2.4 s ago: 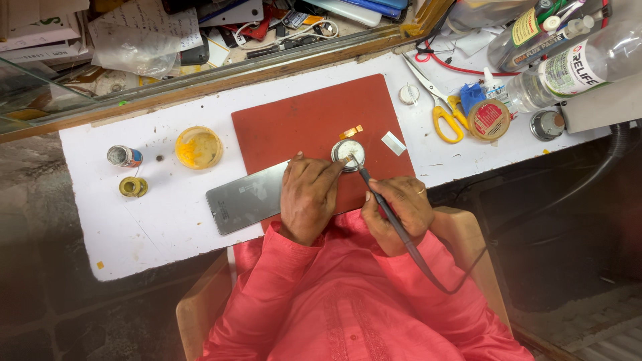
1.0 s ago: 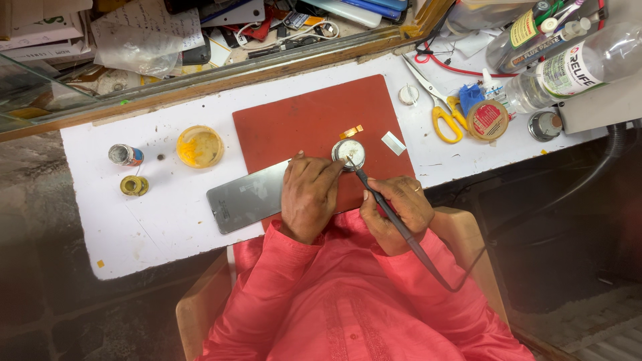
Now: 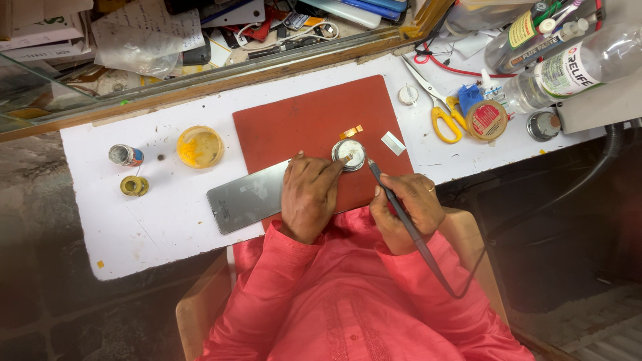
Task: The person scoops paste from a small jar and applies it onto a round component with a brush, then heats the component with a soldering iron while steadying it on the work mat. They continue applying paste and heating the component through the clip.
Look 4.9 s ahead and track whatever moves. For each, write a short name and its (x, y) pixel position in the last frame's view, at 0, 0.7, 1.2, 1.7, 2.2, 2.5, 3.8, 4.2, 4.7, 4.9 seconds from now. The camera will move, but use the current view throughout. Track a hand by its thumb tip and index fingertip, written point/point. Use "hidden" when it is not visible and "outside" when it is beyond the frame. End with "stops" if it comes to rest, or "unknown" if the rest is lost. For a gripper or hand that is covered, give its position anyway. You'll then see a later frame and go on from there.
black corded soldering iron: (397, 207) (408, 201) (437, 199) (431, 215) (580, 221) outside (624, 232) (398, 215) (384, 207) (385, 207)
left hand: (336, 173)/(342, 161) (337, 172)/(340, 160) (337, 171)/(339, 160) (335, 170)/(338, 160) (329, 171)/(331, 163) (322, 169)/(323, 161) (335, 171)/(338, 161) (338, 174)/(343, 162) stops
right hand: (380, 185)/(385, 176) (388, 179)/(393, 168) (425, 185)/(418, 186) (414, 208)/(416, 197) (575, 209)/(574, 205) outside (630, 251)/outside (383, 201)/(389, 188) (369, 193)/(374, 182) (370, 193)/(375, 182)

